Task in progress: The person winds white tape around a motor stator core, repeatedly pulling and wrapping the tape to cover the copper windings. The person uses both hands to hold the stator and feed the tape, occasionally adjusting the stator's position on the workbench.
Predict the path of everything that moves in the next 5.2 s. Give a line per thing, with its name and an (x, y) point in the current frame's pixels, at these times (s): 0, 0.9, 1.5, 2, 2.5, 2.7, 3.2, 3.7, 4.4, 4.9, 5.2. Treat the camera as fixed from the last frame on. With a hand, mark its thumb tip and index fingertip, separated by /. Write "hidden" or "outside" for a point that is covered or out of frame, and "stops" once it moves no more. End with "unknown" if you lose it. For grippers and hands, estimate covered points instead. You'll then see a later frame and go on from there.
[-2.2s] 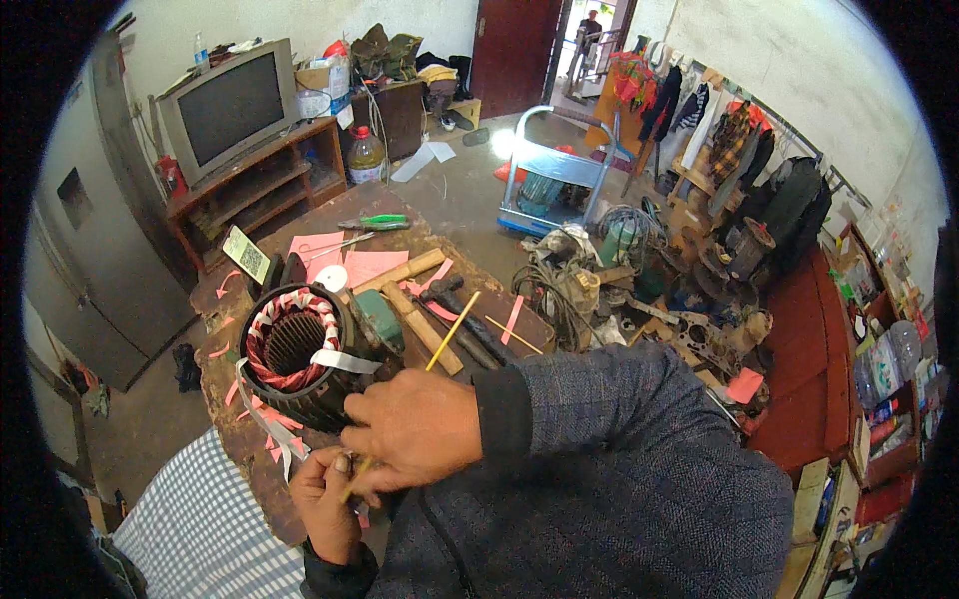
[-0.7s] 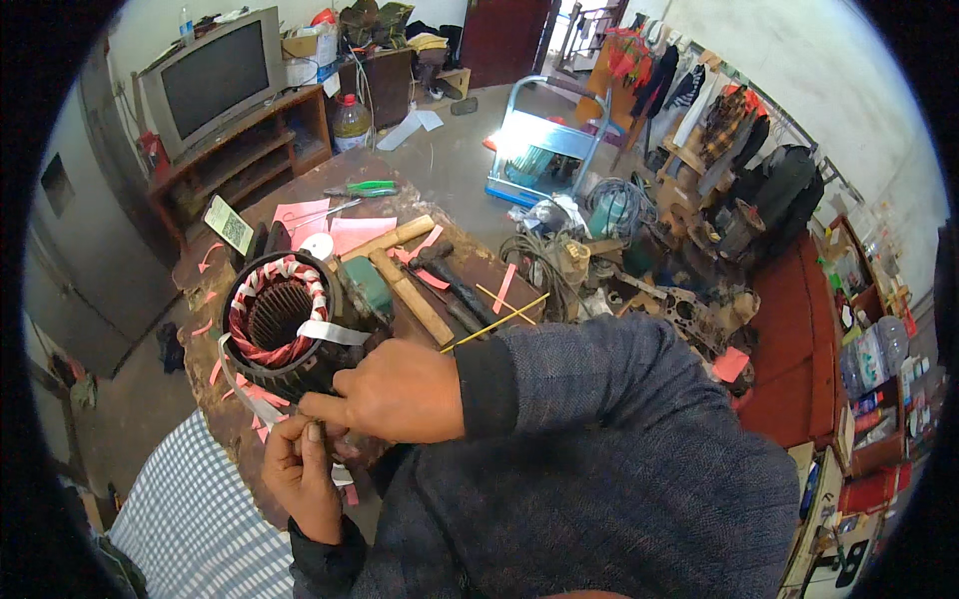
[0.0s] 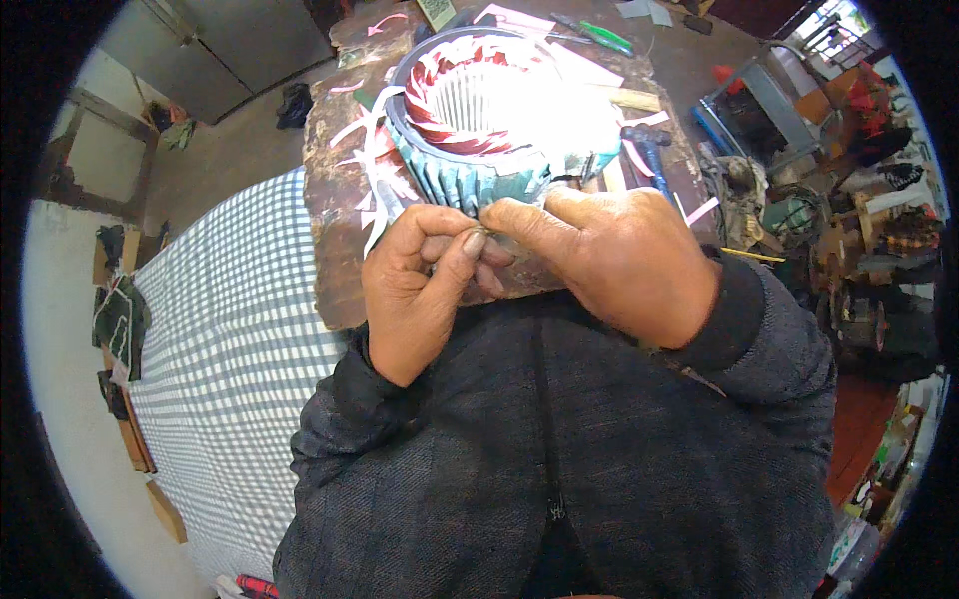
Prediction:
white cloth tape: (381, 172) (496, 191) (528, 195) (529, 180) (526, 166) (532, 167) (527, 175) (530, 176) (531, 163) (532, 159) (539, 156)
thin yellow lacing stick: (727, 250) (665, 67) (674, 94) (683, 99) (699, 59) (683, 78) (690, 89) (699, 93) (687, 84) (696, 78) (701, 74)
left hand: (471, 237)/(476, 231) (537, 284)/(535, 257) (540, 255)/(542, 217) (512, 195)/(511, 163) (516, 193)/(515, 176) (523, 191)/(522, 175) (523, 193)/(518, 176) (532, 195)/(519, 183) (523, 185)/(516, 188) (523, 183)/(518, 184) (534, 185)/(522, 186)
right hand: (551, 254)/(504, 213) (485, 98)/(453, 66) (465, 102)/(436, 70) (465, 112)/(437, 82) (491, 100)/(453, 96) (483, 101)/(451, 81) (482, 100)/(454, 78) (464, 115)/(433, 81) (459, 115)/(436, 83) (454, 108)/(432, 84) (462, 107)/(439, 86)

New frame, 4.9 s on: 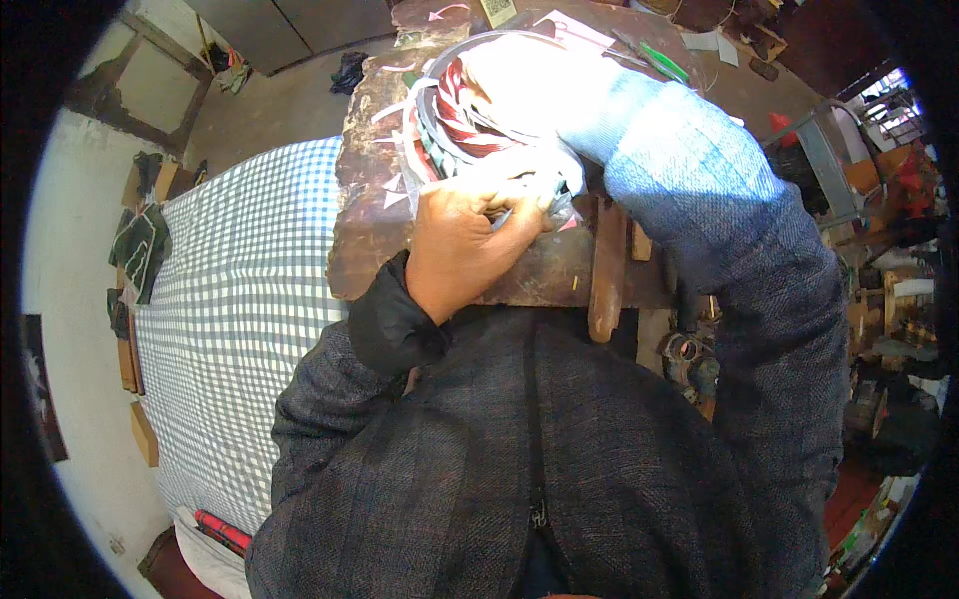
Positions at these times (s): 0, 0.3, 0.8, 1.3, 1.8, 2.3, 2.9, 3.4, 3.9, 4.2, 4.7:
white cloth tape: (557, 172) (570, 170) (528, 207) (433, 230) (541, 160) (580, 205) (641, 198) (654, 234) (552, 215) (549, 226) hidden
thin yellow lacing stick: (743, 120) (749, 117) (708, 33) outside hidden hidden hidden hidden (615, 213) (582, 176) (716, 152)
left hand: (540, 196)/(536, 196) (549, 200)/(539, 199) (446, 157)/(416, 116) (397, 129)/(420, 130) (524, 245)/(541, 198) (573, 291)/(601, 247) (649, 314)/(683, 262) (662, 364)/(713, 325) (619, 339)/(646, 297) (458, 186)/(448, 141) (461, 144)/(456, 113)
right hand: (490, 107)/(475, 79) (499, 107)/(482, 82) (466, 108)/(461, 86) (490, 24)/(483, 19) (459, 52)/(431, 49) (464, 61)/(461, 57) (470, 99)/(452, 82) (540, 136)/(522, 166) (603, 196)/(609, 171) (586, 211)/(588, 189) (496, 189)/(498, 160)

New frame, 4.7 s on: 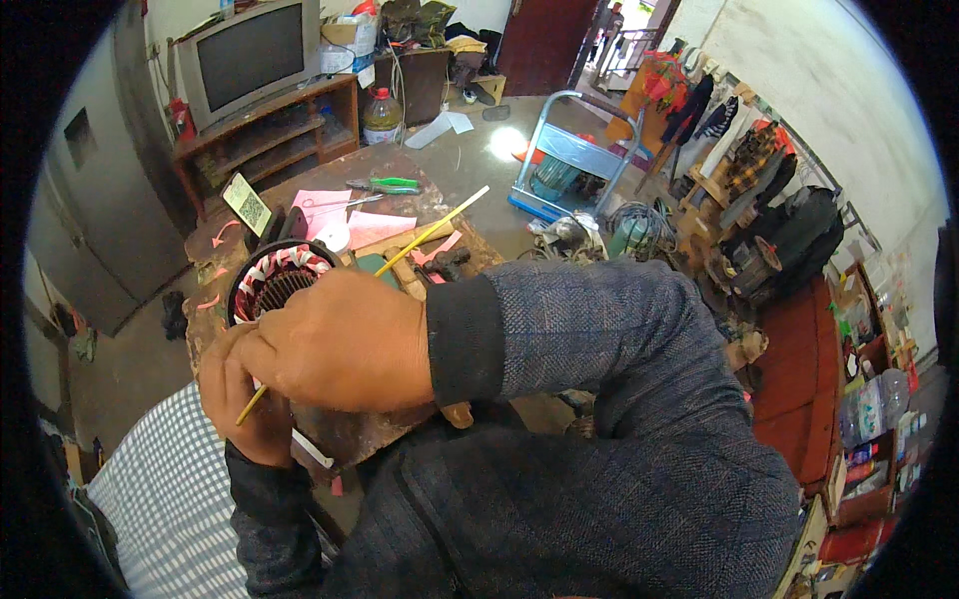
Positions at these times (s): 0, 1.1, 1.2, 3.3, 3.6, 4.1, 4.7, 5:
green motor stator with copper windings: (280, 285) (266, 327) (267, 328) (305, 340) (303, 335) stops
white cloth tape: hidden (360, 383) (361, 382) (126, 418) (237, 416) (244, 370) (246, 376) (245, 382)
thin yellow lacing stick: (393, 262) hidden hidden (224, 267) (306, 271) (213, 236) (224, 236) (218, 247)
left hand: (266, 353)/(251, 335) (312, 401)/(304, 377) (287, 397)/(277, 378) unknown
right hand: (286, 373)/(278, 356) (291, 331)/(262, 321) (299, 335)/(271, 322) (253, 315)/(252, 310) (257, 311)/(252, 314) (234, 273)/(251, 276) (256, 274)/(267, 276) (251, 298)/(258, 293)

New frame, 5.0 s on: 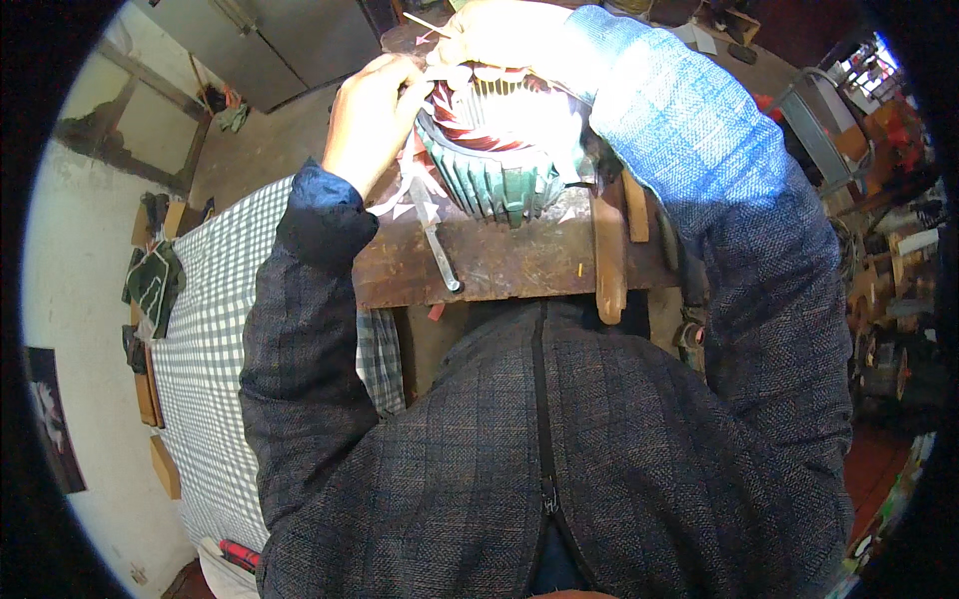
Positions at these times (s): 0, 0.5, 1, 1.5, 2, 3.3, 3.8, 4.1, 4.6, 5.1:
green motor stator with copper windings: (499, 145) (500, 142) (495, 138) (489, 138) (493, 139) (509, 119) (491, 130) (488, 117) (466, 152) (447, 186)
white cloth tape: (408, 168) (403, 161) (404, 54) (662, 207) (718, 250) (614, 224) (588, 232) (562, 255) (425, 263) (408, 194)
thin yellow lacing stick: (432, 27) (455, 50) (473, 40) hidden hidden (773, 210) (628, 126) (463, 80) (235, 86) (342, 89)
left hand: (427, 82)/(419, 82) (418, 115)/(416, 132) outside (702, 347)/(709, 308) (742, 387)/(760, 335) (497, 162)/(496, 126) (601, 268)/(600, 266) (512, 238)/(491, 212) (388, 116)/(404, 116) (336, 135)/(330, 184)
right hand: (454, 88)/(463, 86) (483, 100)/(475, 85) (473, 67)/(484, 68) (494, 121)/(468, 99) (573, 173)/(552, 134) (654, 277)/(654, 259) (553, 199)/(506, 161) (544, 205)/(524, 182) (322, 122)/(341, 118) (359, 97)/(383, 91)

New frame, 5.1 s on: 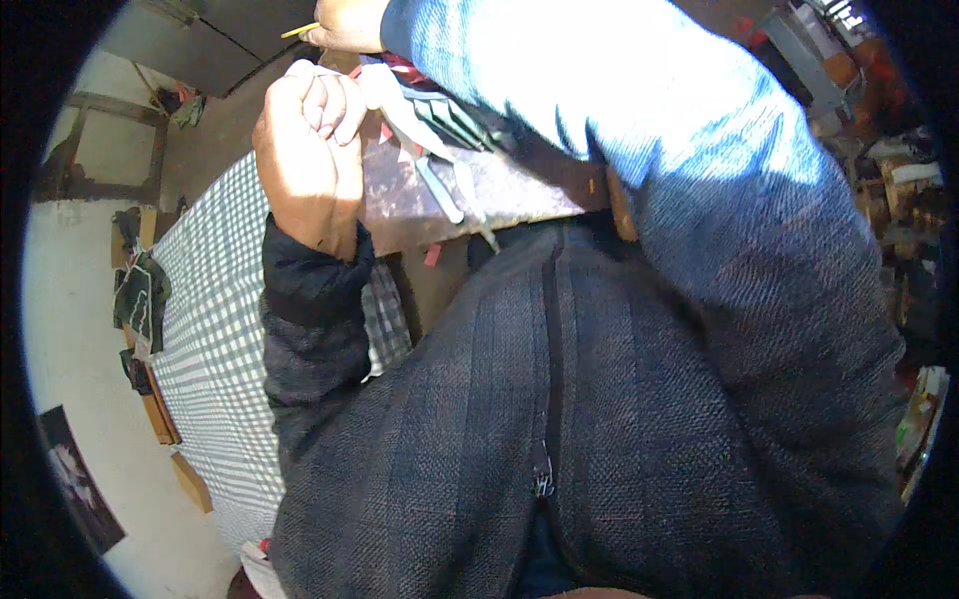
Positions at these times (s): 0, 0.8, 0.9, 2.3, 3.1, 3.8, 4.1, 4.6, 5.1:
green motor stator with copper windings: (442, 102) (491, 56) (492, 56) (522, 30) (510, 35) stops
white cloth tape: (397, 117) (430, 60) (432, 59) (663, 177) (652, 137) (573, 170) (500, 175) (426, 23) (613, 49)
thin yellow lacing stick: (303, 30) hidden hidden hidden (714, 238) hidden hidden hidden (783, 168)
left hand: (304, 66)/(304, 121) (374, 62)/(404, 75) (373, 57)/(404, 73) (765, 356)/(764, 324) (543, 117)/(556, 125) unknown
right hand: (323, 34)/(349, 25) outside outside (617, 93)/(586, 69) (688, 177)/(703, 169) (681, 278)/(673, 259) (666, 270)/(657, 253) (675, 239)/(661, 224) (703, 188)/(688, 181)

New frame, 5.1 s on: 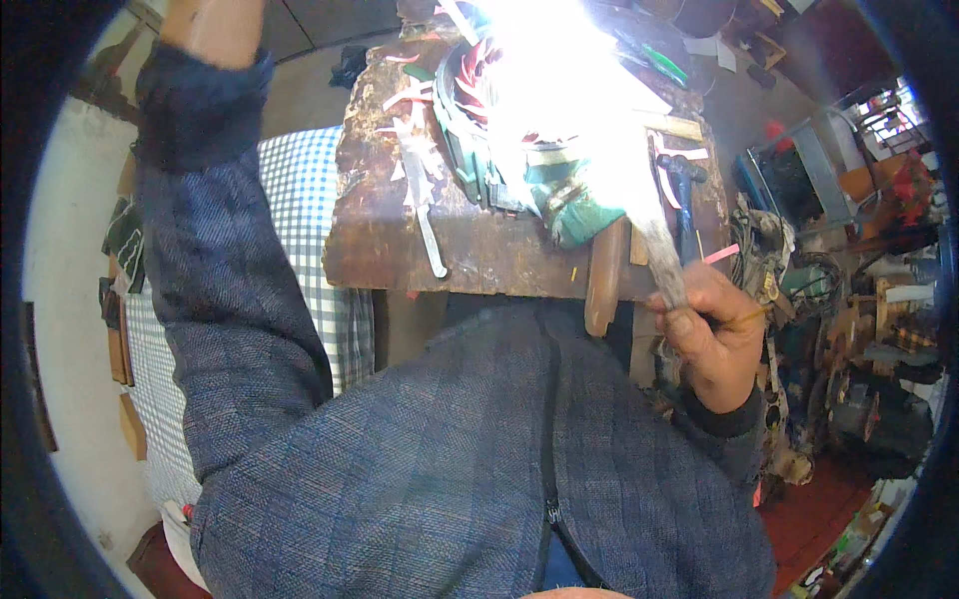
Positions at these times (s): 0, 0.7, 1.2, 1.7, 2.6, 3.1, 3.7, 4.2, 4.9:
white cloth tape: (622, 165) (497, 182) (519, 185) (509, 166) (505, 163) (515, 147) (530, 143) (554, 147) (550, 152)
thin yellow lacing stick: (749, 314) (570, 220) (757, 198) (763, 188) hidden hidden hidden hidden hidden
right hand: (665, 318)/(654, 307) (563, 217)/(544, 185) (561, 181)/(556, 117) (572, 165)/(560, 121) (542, 88)/(530, 71) (522, 79)/(527, 68) (512, 86)/(525, 72) (536, 82)/(542, 71) (520, 82)/(529, 74)

